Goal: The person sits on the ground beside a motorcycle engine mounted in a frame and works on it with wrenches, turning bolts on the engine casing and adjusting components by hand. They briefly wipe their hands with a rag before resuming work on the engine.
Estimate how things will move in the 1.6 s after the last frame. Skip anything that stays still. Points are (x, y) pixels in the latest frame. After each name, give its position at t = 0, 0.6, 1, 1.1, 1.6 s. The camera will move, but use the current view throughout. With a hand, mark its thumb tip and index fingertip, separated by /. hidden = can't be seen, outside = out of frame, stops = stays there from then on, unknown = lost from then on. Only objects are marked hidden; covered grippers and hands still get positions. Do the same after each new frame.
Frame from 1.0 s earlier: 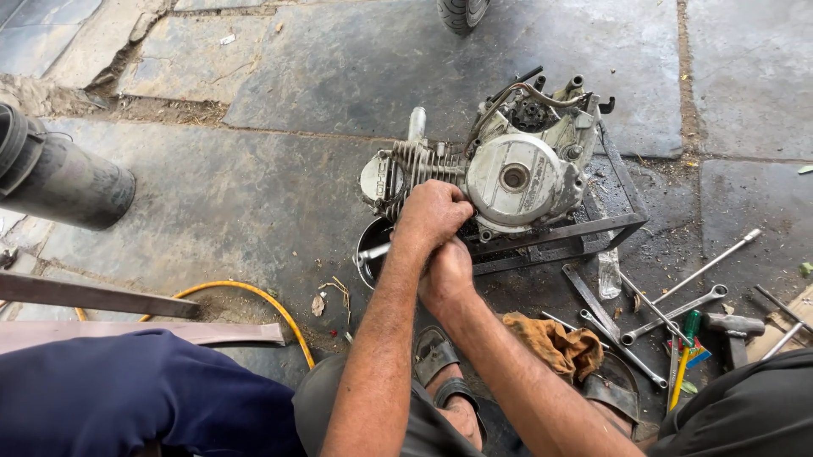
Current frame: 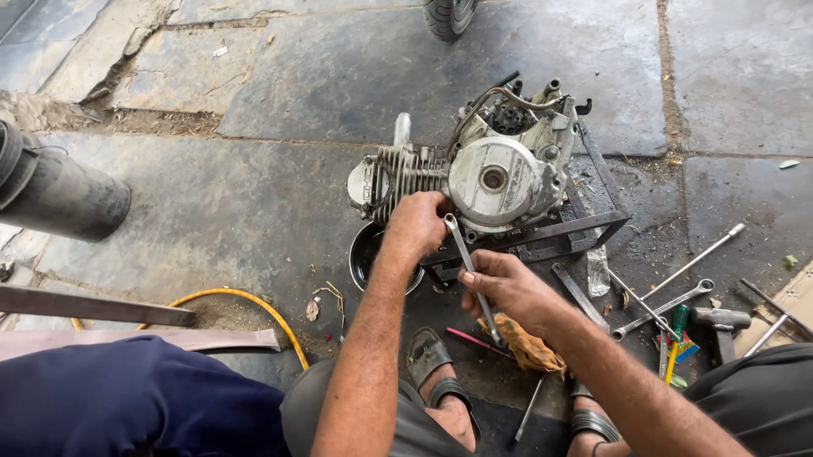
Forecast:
silver ring wrench: (474, 279) (498, 342) stops
left hand: (449, 223)/(449, 211) (455, 222)/(451, 221) (454, 219)/(445, 213) (452, 218)/(445, 215) (467, 222)/(454, 209)
right hand: (466, 274)/(465, 281) (499, 356)/(499, 363) (494, 351)/(495, 357) (495, 350)/(496, 355) (496, 352)/(501, 360)

